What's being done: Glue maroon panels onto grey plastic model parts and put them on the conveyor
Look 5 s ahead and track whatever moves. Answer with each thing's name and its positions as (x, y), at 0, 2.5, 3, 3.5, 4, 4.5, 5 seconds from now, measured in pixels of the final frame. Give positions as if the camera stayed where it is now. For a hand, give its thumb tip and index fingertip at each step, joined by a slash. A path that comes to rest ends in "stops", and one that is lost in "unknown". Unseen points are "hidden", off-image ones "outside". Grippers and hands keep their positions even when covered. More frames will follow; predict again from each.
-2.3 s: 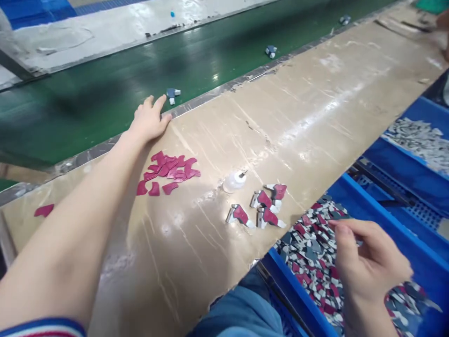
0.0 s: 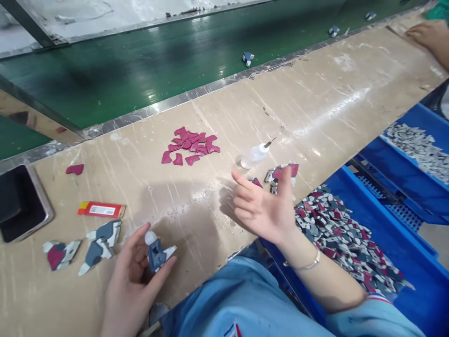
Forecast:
clear glue bottle: (254, 155) hidden hidden (269, 221) (260, 156) stops
grey plastic model part: (158, 254) (174, 246) (175, 246) stops
maroon panel: (178, 159) (178, 159) (178, 159) (178, 159) (178, 159) (187, 165) (196, 171)
left hand: (172, 254)/(149, 226) (180, 257)/(170, 223) (179, 261)/(172, 223) (178, 262)/(172, 224) (179, 259)/(174, 225) stops

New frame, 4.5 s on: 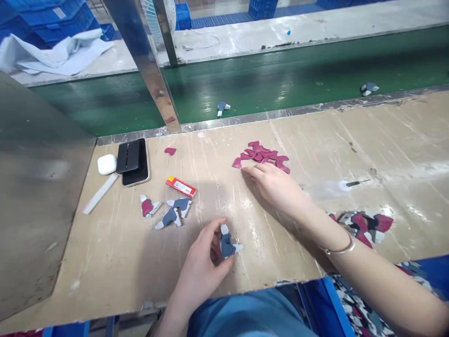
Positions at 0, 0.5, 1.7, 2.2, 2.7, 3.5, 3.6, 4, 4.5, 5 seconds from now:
grey plastic model part: (227, 243) (229, 243) (225, 236) (222, 240) (217, 239) (230, 241) (230, 240) (236, 239) (238, 238) (238, 247)
maroon panel: (253, 175) (258, 181) (225, 239) (220, 243) (213, 242) (229, 249) (229, 247) (231, 246) (233, 244) (235, 251)
left hand: (226, 252)/(225, 221) (228, 254)/(230, 222) (229, 252)/(227, 218) (232, 252)/(217, 221) (226, 248)/(216, 220) (231, 255)/(224, 239) (231, 251)/(223, 237) (234, 247)/(208, 242) (235, 244)/(204, 252) (236, 250)/(212, 256)
right hand: (256, 174)/(241, 170) (266, 178)/(250, 179) (240, 250)/(223, 249) (236, 254)/(238, 246) (230, 255)/(235, 255) (228, 251)/(225, 233) (230, 245)/(226, 236) (236, 244)/(235, 235) (237, 243)/(234, 235) (242, 251)/(232, 231)

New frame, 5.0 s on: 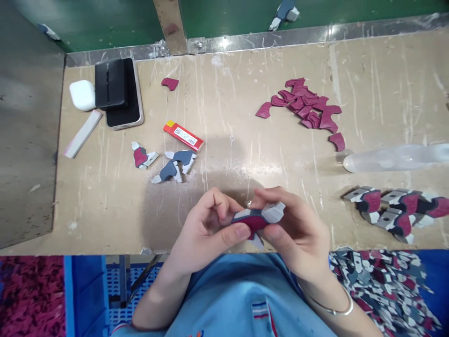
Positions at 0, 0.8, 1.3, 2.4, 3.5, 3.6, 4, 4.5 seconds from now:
grey plastic model part: (255, 217) (255, 236) (251, 240) (250, 237) (242, 255) (241, 255) (244, 251) (252, 246)
maroon panel: (253, 223) (250, 224) (244, 229) (243, 225) (235, 245) (235, 245) (243, 241) (250, 239)
left hand: (254, 221)/(216, 221) (238, 226)/(249, 225) (240, 241)/(224, 231) (238, 233)/(208, 242) (243, 262)/(217, 243) (244, 263)/(217, 244) (247, 249)/(234, 226) (250, 240)/(247, 226)
right hand: (260, 222)/(250, 197) (252, 248)/(256, 231) (255, 243)/(249, 239) (257, 242)/(249, 234) (244, 264)/(241, 254) (244, 264)/(241, 254) (249, 257)/(249, 253) (255, 246)/(304, 220)

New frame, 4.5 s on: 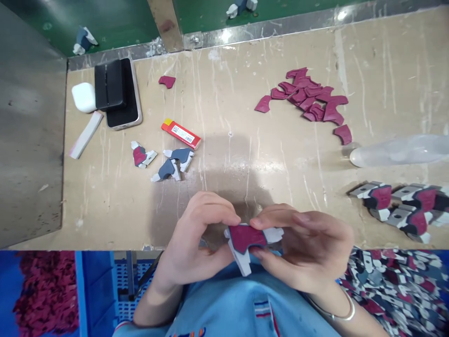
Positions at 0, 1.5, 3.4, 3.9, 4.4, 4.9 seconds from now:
clear glue bottle: (398, 152) (398, 152) (310, 216) (334, 225) (340, 219) (338, 213)
grey plastic model part: (241, 6) hidden (214, 198) (216, 199) stops
left hand: (249, 238)/(242, 223) outside (234, 211)/(209, 205) (233, 211)/(210, 205) (234, 211)/(209, 206) (234, 212)/(211, 209)
right hand: (253, 243)/(299, 217) outside (267, 216)/(274, 201) (272, 232)/(278, 210) (276, 224)/(282, 199) (275, 211)/(279, 197)

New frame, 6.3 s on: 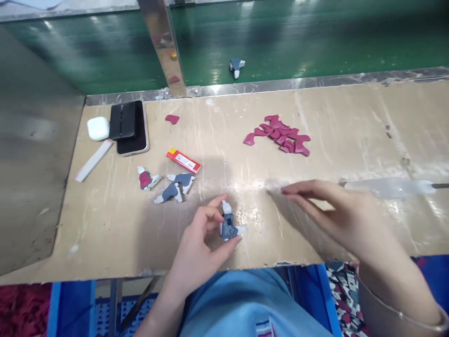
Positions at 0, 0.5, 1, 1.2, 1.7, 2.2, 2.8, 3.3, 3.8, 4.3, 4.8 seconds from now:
grey plastic model part: (228, 226) (230, 217) (229, 217) (227, 216) (227, 219) (228, 219) (229, 218) (234, 215) (234, 215) (232, 216) (233, 224)
maroon panel: (285, 190) (234, 223) (231, 220) (231, 220) (226, 222) (226, 221) (226, 219) (231, 222) (229, 223) stops
left hand: (236, 235)/(216, 228) (239, 235)/(224, 222) (235, 234)/(224, 223) (235, 236)/(225, 224) (232, 224)/(212, 217) (237, 224)/(214, 219) (235, 225)/(223, 210) (237, 228)/(220, 209) (236, 227)/(217, 212) (238, 222)/(202, 218) (235, 232)/(207, 222)
right hand: (289, 194)/(285, 196) (243, 232)/(235, 239) (241, 231)/(229, 235) (240, 228)/(229, 233) (236, 234)/(242, 226) (235, 233)/(245, 232) (234, 233)/(243, 232) (232, 221)/(244, 197) (232, 221)/(253, 207) (235, 219)/(261, 215) (236, 231)/(242, 209)

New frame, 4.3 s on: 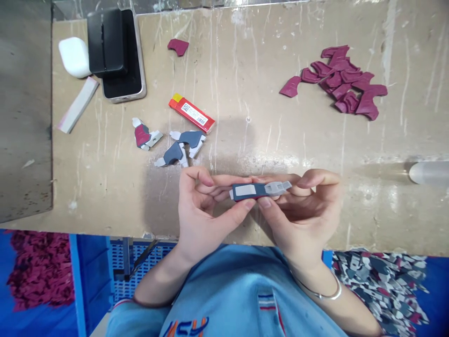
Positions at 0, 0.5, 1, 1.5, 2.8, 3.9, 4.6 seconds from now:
grey plastic model part: (255, 191) (257, 201) (255, 206) (258, 225) (252, 229) (254, 221) (265, 228)
maroon panel: (250, 199) (253, 203) (252, 203) (253, 214) (250, 219) (252, 221) (259, 214)
left hand: (265, 199)/(212, 189) (266, 215)/(219, 195) (256, 217)/(249, 196) (264, 230)/(245, 219) (261, 233)/(240, 234) (266, 218)/(231, 200) (256, 220)/(263, 227)
right hand: (257, 194)/(298, 193) (263, 212)/(275, 183) (265, 213)/(266, 203) (260, 249)/(267, 224) (241, 242)/(262, 222) (254, 241)/(259, 227) (270, 255)/(277, 225)

